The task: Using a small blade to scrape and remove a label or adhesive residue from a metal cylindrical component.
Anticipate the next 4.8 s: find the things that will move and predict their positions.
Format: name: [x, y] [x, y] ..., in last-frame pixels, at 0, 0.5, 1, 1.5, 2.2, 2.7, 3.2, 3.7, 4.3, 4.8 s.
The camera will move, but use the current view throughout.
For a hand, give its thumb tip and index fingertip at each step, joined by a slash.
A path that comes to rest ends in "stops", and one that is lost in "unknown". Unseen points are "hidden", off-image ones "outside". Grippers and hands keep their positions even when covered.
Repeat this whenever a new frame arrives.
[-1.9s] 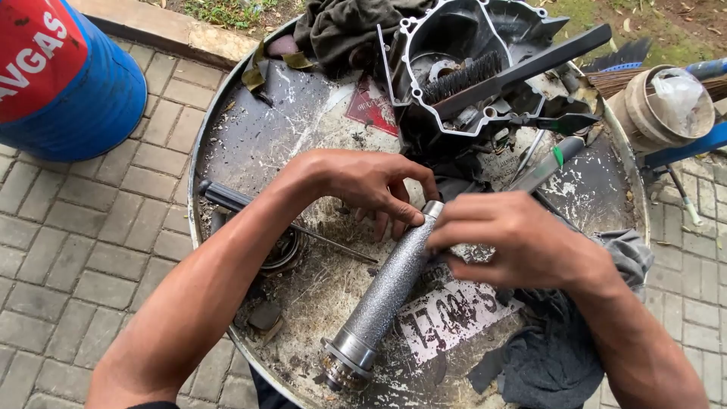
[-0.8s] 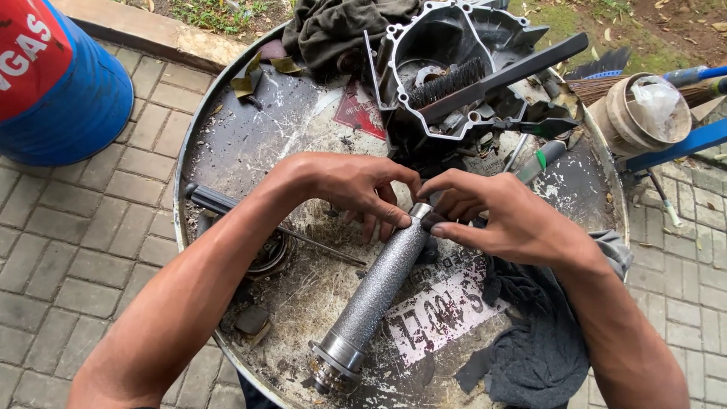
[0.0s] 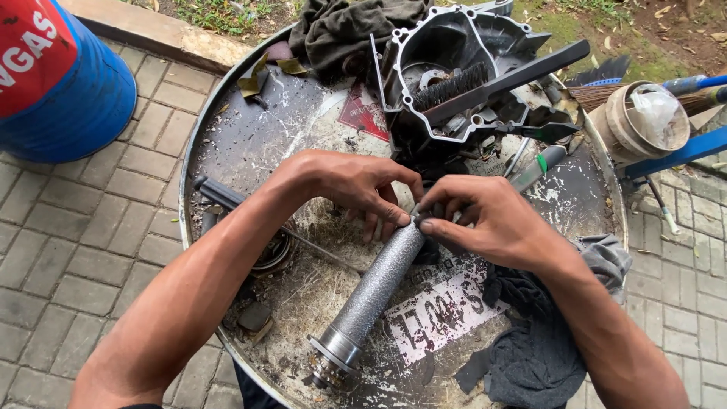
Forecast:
small dark folded sandpaper piece: [425, 217] [421, 210] [425, 214] [416, 205] [438, 222] [427, 224] [421, 228] [426, 217] [418, 218] [415, 213]
left hand: [413, 224]/[421, 211] [412, 227]/[421, 211] [413, 225]/[419, 212] [414, 225]/[423, 205] [403, 238]/[425, 204] stops
right hand: [425, 226]/[418, 214] [418, 218]/[413, 209] [423, 225]/[421, 218] [414, 208]/[409, 198] [433, 219]/[422, 201] [425, 228]/[417, 217] [411, 221]/[406, 209] [423, 220]/[419, 213] [416, 230]/[417, 223] [410, 220]/[411, 213]

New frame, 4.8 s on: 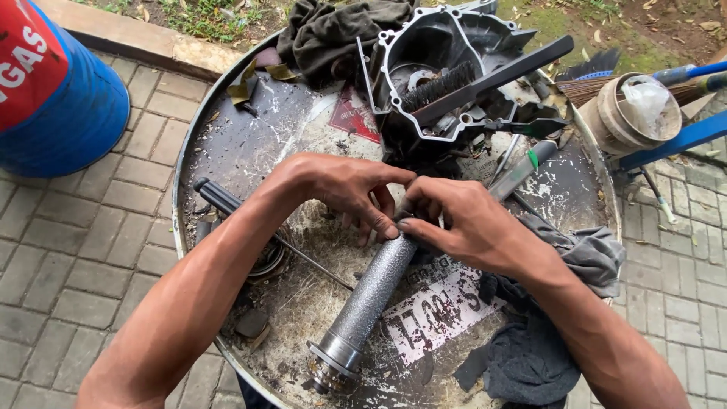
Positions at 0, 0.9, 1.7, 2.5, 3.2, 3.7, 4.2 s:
small dark folded sandpaper piece: [408, 214] [408, 226] [404, 224] [414, 229] [416, 243] [411, 240] [417, 240]
right hand: [403, 221]/[404, 214] [412, 235]/[411, 230] [405, 227]/[405, 215] [419, 235]/[412, 226] [415, 239]/[397, 224] [411, 229]/[397, 213] [417, 239]/[400, 226]

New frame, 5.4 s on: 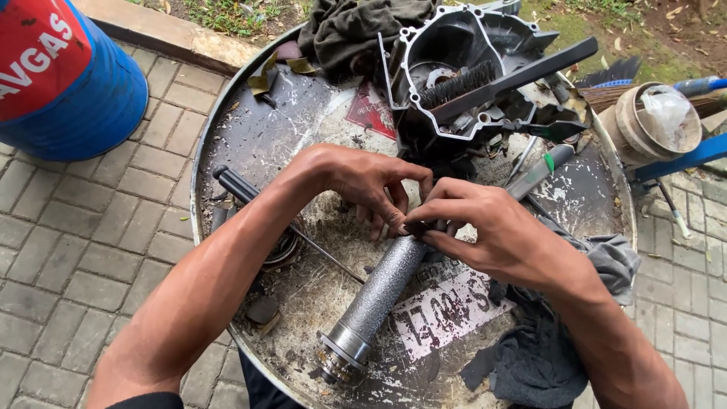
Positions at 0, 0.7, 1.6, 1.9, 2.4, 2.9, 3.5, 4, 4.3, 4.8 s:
small dark folded sandpaper piece: [420, 228] [417, 227] [417, 241] [420, 235] [449, 194] [449, 219] [444, 218] [432, 235] [421, 264] [418, 260]
right hand: [424, 243]/[402, 222] [421, 242]/[405, 218] [418, 258]/[400, 236] [429, 249]/[403, 219] [454, 203]/[439, 187] [437, 234]/[429, 218] [430, 236]/[426, 220] [426, 250]/[418, 233] [418, 264]/[412, 244] [415, 270]/[410, 253]

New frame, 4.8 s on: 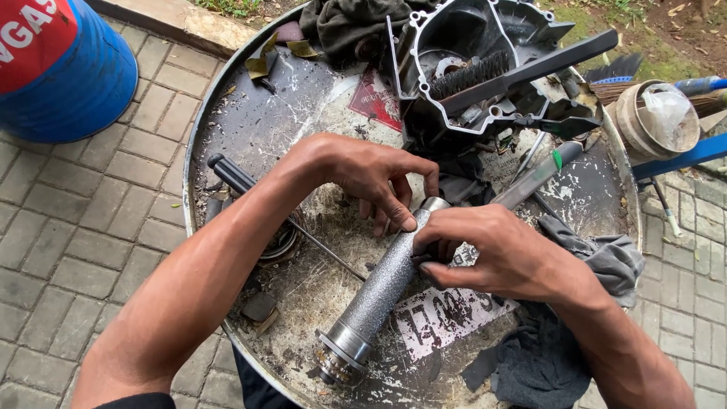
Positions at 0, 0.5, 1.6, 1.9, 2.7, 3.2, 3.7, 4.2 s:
small dark folded sandpaper piece: [425, 259] [418, 250] [412, 251] [412, 249] [445, 232] [433, 230] hidden hidden
right hand: [421, 270]/[416, 251] [413, 262]/[404, 240] [411, 267]/[404, 248] [408, 265]/[404, 244] [443, 238]/[430, 216] [428, 235]/[419, 218] [399, 289]/[388, 286] [388, 314]/[363, 304]

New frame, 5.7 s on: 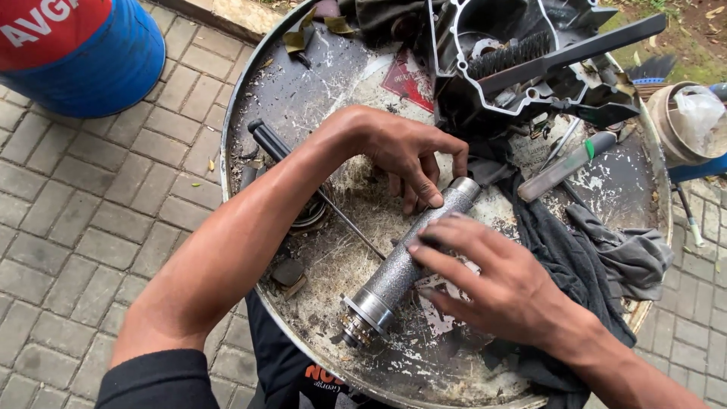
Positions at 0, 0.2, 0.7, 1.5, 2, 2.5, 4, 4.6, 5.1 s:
small dark folded sandpaper piece: hidden hidden hidden hidden hidden [410, 263] [429, 252] [413, 264] [414, 272]
right hand: [421, 291]/[414, 250] [405, 350]/[392, 318] [434, 270]/[428, 244] [415, 310]/[404, 281] [416, 295]/[406, 275] [413, 263]/[426, 259] [426, 270]/[429, 265] [412, 279]/[432, 260] [414, 286]/[434, 272]

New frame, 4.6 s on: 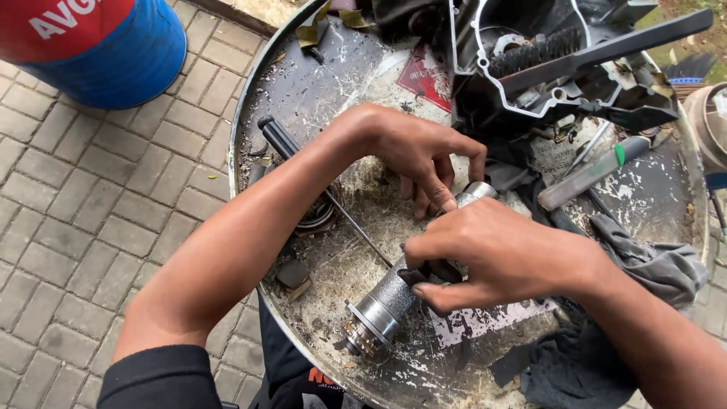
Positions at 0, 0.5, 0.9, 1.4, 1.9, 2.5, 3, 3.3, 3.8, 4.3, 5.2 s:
small dark folded sandpaper piece: [421, 274] [422, 282] [409, 267] [419, 268] [414, 269] [405, 278] [400, 272] [400, 271] [412, 277] [421, 263] [406, 280]
left hand: [450, 210]/[474, 188] [453, 214]/[475, 189] [448, 211]/[472, 188] [446, 208]/[470, 187] [461, 218]/[486, 192] [474, 223]/[492, 195] [473, 223]/[485, 202] [471, 224]/[493, 192] [473, 228]/[495, 202] [466, 221]/[494, 182] [468, 220]/[493, 184]
right hand: [420, 290]/[442, 271] [422, 298]/[443, 284] [409, 281]/[440, 269] [416, 273]/[438, 274] [424, 281]/[440, 274] [415, 294]/[394, 262] [405, 287]/[391, 262] [405, 285]/[395, 265] [419, 299]/[398, 278] [403, 285]/[403, 254] [400, 292]/[389, 262]

